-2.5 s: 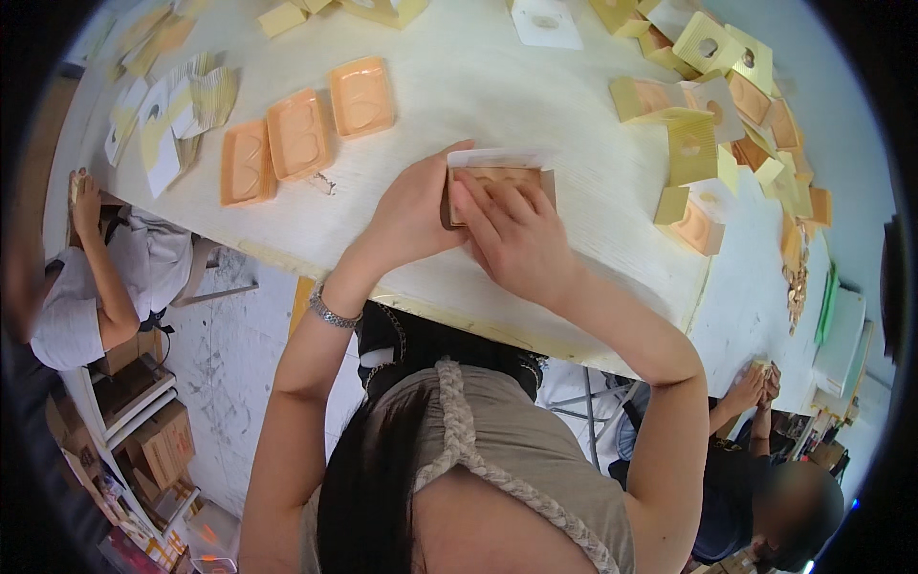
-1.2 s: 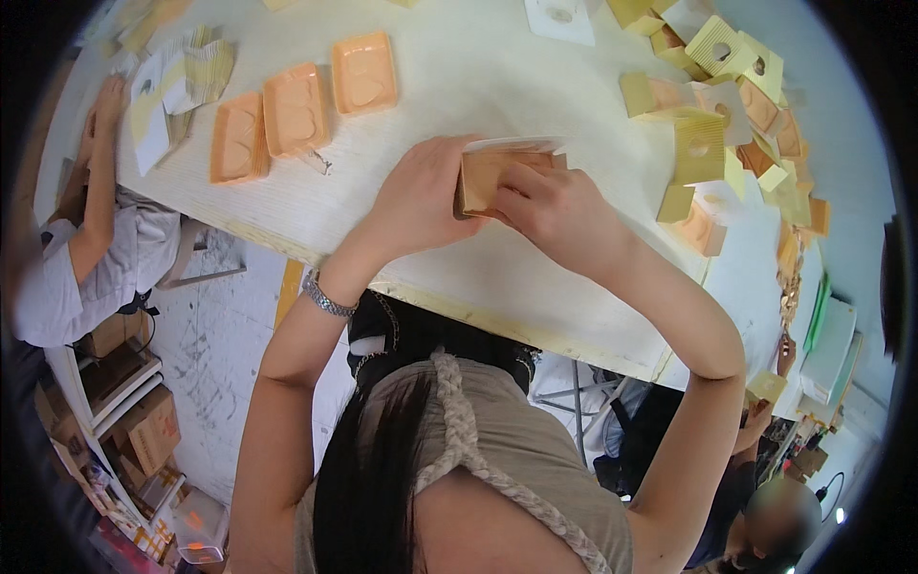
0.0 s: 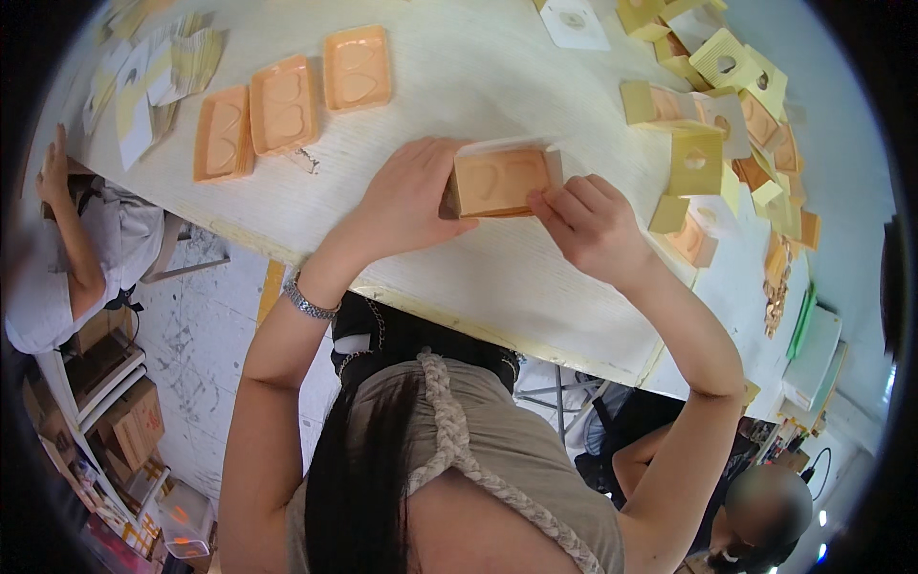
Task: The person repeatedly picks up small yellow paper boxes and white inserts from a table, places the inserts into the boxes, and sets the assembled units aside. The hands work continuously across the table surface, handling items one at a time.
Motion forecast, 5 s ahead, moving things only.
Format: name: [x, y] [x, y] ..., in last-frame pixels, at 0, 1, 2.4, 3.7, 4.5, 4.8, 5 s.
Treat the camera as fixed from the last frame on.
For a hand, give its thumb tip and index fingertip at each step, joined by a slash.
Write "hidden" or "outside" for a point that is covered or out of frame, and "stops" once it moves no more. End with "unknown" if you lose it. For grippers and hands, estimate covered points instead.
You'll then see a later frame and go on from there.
yellow paper box: [502, 175] [710, 161] hidden hidden hidden hidden hidden
peach plastic insert tray: [501, 182] [691, 159] hidden hidden hidden hidden hidden
yellow paper box: [574, 22] [594, 37] [461, 87] [464, 90] [487, 85] [443, 154] [418, 177]
yellow paper box: hidden hidden hidden outside [592, 179] [577, 9] outside
left hand: [469, 218]/[471, 144] outside [399, 92]/[389, 33] [412, 108]/[403, 49] [410, 83]/[415, 62] [369, 171]/[370, 135] [361, 208]/[359, 149]
right hand: [556, 221]/[550, 210] [678, 174]/[686, 160] [727, 79]/[745, 77] outside [568, 241]/[586, 221] [543, 54]/[553, 41] [481, 20]/outside

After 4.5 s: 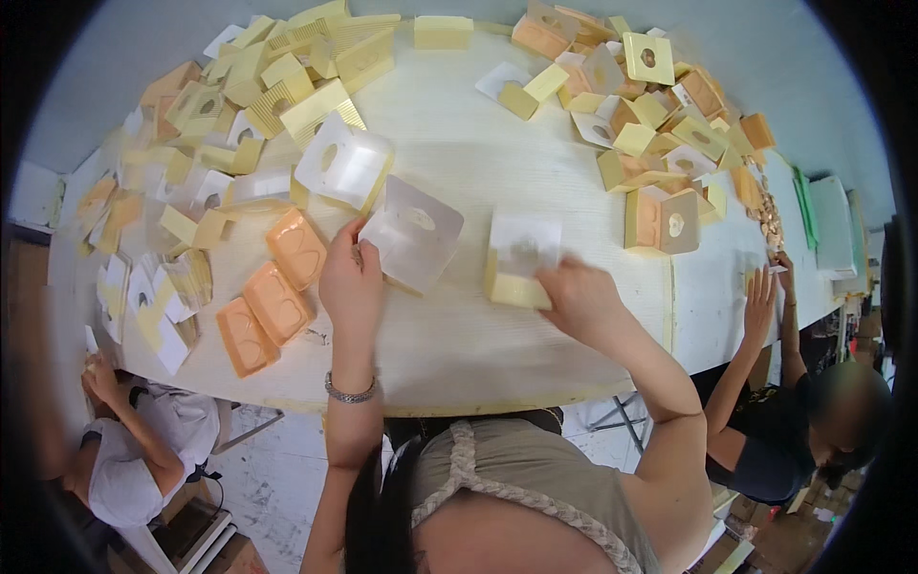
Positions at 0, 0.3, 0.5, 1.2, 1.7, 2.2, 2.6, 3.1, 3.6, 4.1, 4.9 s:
yellow paper box: [412, 234] [408, 309] [390, 341] [376, 340] [388, 336] [442, 332] [447, 325] [450, 326] [460, 332] stops
peach plastic insert tray: [297, 248] [297, 248] [297, 248] [471, 240] [541, 276] [528, 362] [451, 338] [459, 332] [464, 336] stops
yellow paper box: [524, 258] [443, 127] [375, 142] stops
left hand: [362, 245]/[359, 223] [366, 325]/[354, 297] [372, 353]/[350, 313] [353, 343]/[328, 313] [375, 352]/[331, 326] [448, 348]/[400, 301] [465, 355]/[421, 293] [462, 356]/[417, 299] [461, 351]/[419, 305] [466, 351]/[429, 309] [465, 355]/[435, 297]
right hand: [540, 304]/[547, 280] [449, 159]/[450, 145] [387, 166]/[378, 140] [481, 261]/[495, 263] [546, 256]/[566, 206] [559, 366]/[525, 341] [478, 335]/[450, 322] [515, 325]/[488, 314] [518, 324]/[497, 311] [493, 301]/[494, 295] [498, 364]/[480, 328]

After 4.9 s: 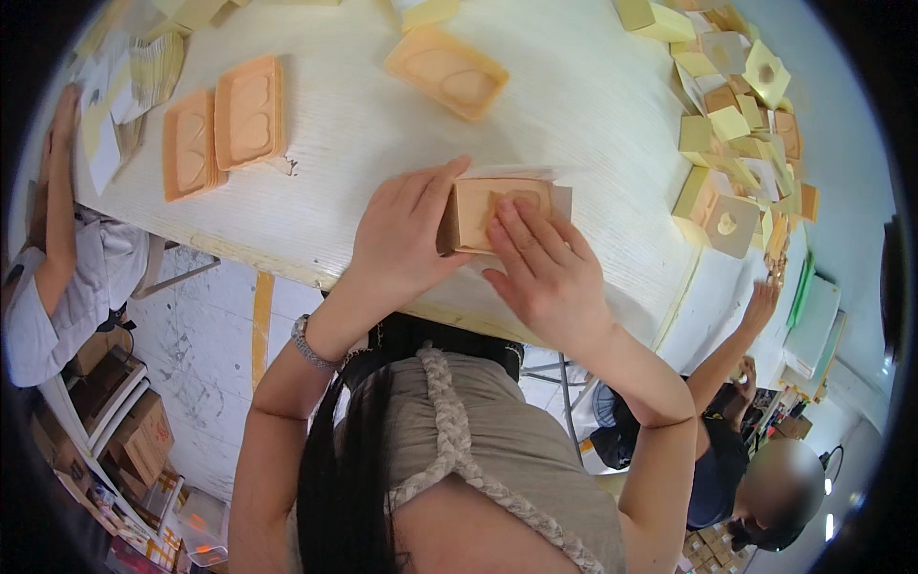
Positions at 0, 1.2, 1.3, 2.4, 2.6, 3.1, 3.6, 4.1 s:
yellow paper box: [502, 210] [490, 180] [492, 174] [686, 164] stops
peach plastic insert tray: [502, 214] [496, 189] [498, 186] [649, 176] [673, 176] stops
yellow paper box: [426, 11] [426, 11] [426, 11] [426, 11] [426, 11] [413, 81] [474, 134] [487, 134]
peach plastic insert tray: [446, 72] [446, 72] [446, 72] [446, 72] [420, 81] [525, 196] [488, 158] [492, 152]
left hand: [464, 247]/[463, 159] [462, 235]/[442, 162] [463, 234]/[443, 161] [305, 144]/[281, 103] [373, 57]/[326, 11] [365, 70]/[336, 26] [455, 189]/[419, 93] [455, 192]/[433, 109]
right hand: [501, 272]/[501, 220] [533, 237]/[539, 236] [533, 235]/[539, 234] [497, 143]/[503, 114] [458, 120]/[462, 113] [512, 218]/[527, 149] [503, 180]/[457, 150] [521, 185]/[498, 162]

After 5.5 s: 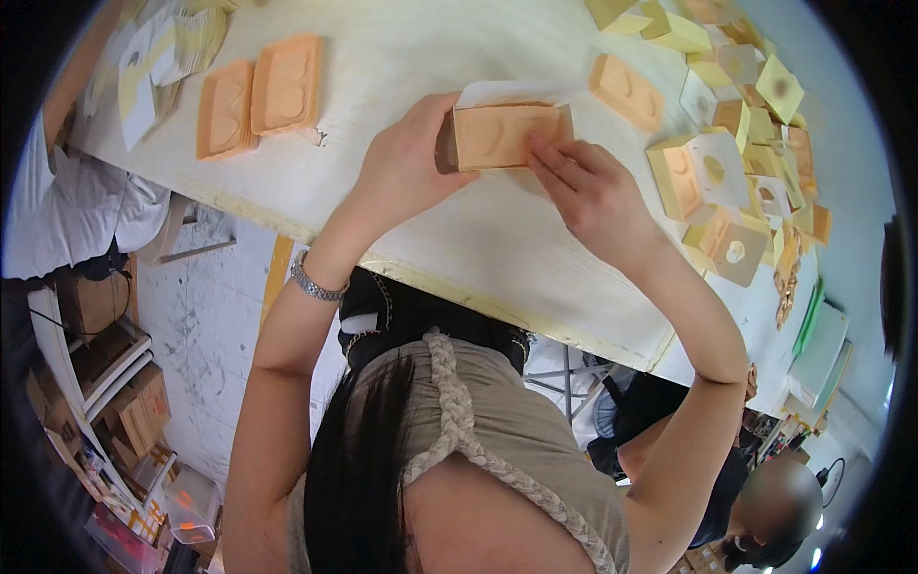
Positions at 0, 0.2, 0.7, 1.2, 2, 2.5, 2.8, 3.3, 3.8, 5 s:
yellow paper box: [505, 126] [506, 124] [508, 136] [676, 182] [665, 127] stops
peach plastic insert tray: [506, 136] [504, 135] [506, 143] [650, 179] [651, 134] stops
yellow paper box: [617, 13] [617, 13] [617, 13] outside [480, 128] [473, 132] [476, 138] [497, 151] [489, 156] [489, 152]
peach plastic insert tray: [625, 90] [625, 90] [625, 90] [625, 90] [573, 17] [614, 145] [562, 171] [490, 168] stops
left hand: [471, 172]/[455, 102] [472, 175]/[454, 102] [469, 174]/[459, 108] [616, 16]/outside [454, 162]/[380, 57] [457, 187]/[421, 107] [459, 191]/[426, 108] [461, 206]/[453, 119] [466, 203]/[442, 132] [467, 205]/[448, 121]
right hand: [564, 192]/[541, 159] [561, 165]/[555, 126] [481, 195]/[480, 157] [628, 200]/[635, 176] [543, 17]/[565, 16] [618, 153]/[621, 122] [586, 198]/[570, 151] [524, 204]/[497, 176] [556, 199]/[529, 168] [526, 183]/[527, 155]

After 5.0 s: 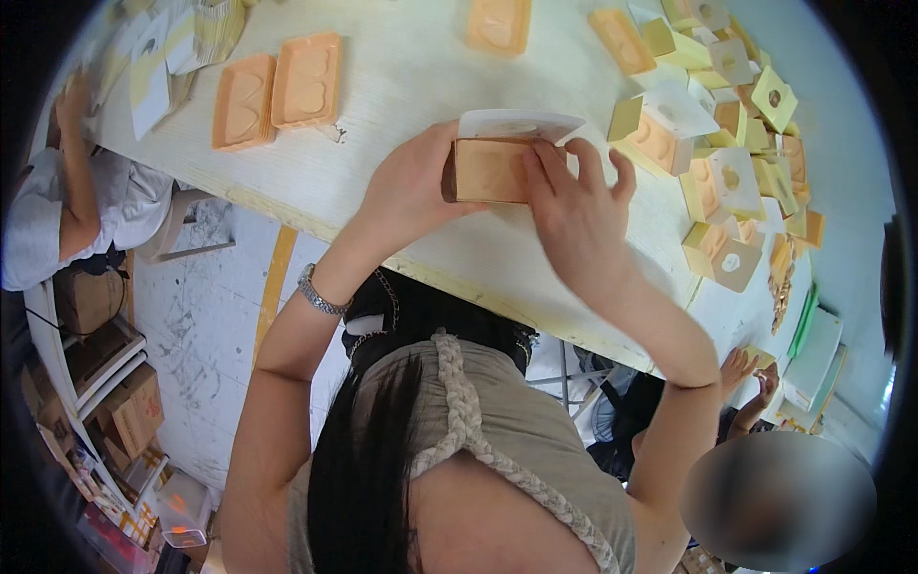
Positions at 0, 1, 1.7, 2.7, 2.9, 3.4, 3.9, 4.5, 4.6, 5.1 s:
yellow paper box: [505, 158] [679, 98] [691, 102] stops
peach plastic insert tray: [499, 171] [657, 101] [678, 103] stops
yellow paper box: hidden outside [448, 92] [493, 134] [505, 133] [504, 132] [507, 133] [502, 129] [508, 128] [510, 134]
peach plastic insert tray: [496, 23] [496, 23] [571, 144] [506, 149] [507, 150] [502, 146] [501, 145] [500, 144] [503, 144] [508, 147]
left hand: [480, 208]/[466, 126] outside [412, 58]/[432, 43] [476, 186]/[465, 74] [479, 189]/[472, 74] [482, 185]/[468, 75] [481, 182]/[470, 80] [481, 179]/[465, 83] [483, 178]/[466, 84] [483, 183]/[475, 84]
right hand: [538, 188]/[541, 162] [635, 122]/[644, 105] [575, 174]/[573, 134] [536, 196]/[499, 164] [535, 187]/[500, 166] [554, 191]/[530, 154] [552, 183]/[542, 156] [526, 191]/[511, 169] [512, 181]/[495, 163] [513, 194]/[491, 180]

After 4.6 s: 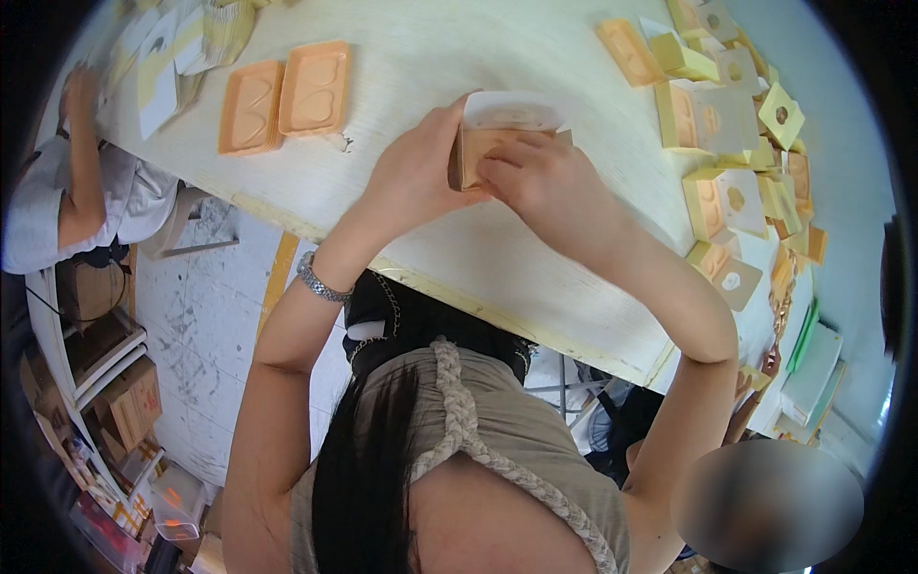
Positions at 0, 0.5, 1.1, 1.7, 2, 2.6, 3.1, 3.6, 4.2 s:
yellow paper box: [511, 141] [513, 146] [504, 144] [557, 167] [702, 204] stops
peach plastic insert tray: [505, 156] [510, 160] [502, 156] [555, 183] [686, 208] stops
yellow paper box: outside outside outside outside outside [492, 117] [572, 143] [570, 183] [559, 177]
peach plastic insert tray: [630, 52] [630, 52] [630, 52] [630, 52] [623, 39] [574, 186] [609, 233] [628, 243] [534, 191]
left hand: [484, 190]/[469, 96] [484, 195]/[477, 97] [477, 197]/[463, 111] [488, 186]/[492, 94] outside [405, 68]/[432, 44] [507, 152]/[517, 89] [509, 216]/[513, 154] [504, 220]/[500, 125]
right hand: [513, 195]/[496, 176] [514, 208]/[493, 194] [549, 206]/[539, 190] [576, 216]/[569, 196] [601, 69]/[609, 68] [594, 148]/[607, 118] [595, 228]/[622, 186] [617, 284]/[624, 234] [538, 231]/[533, 184]

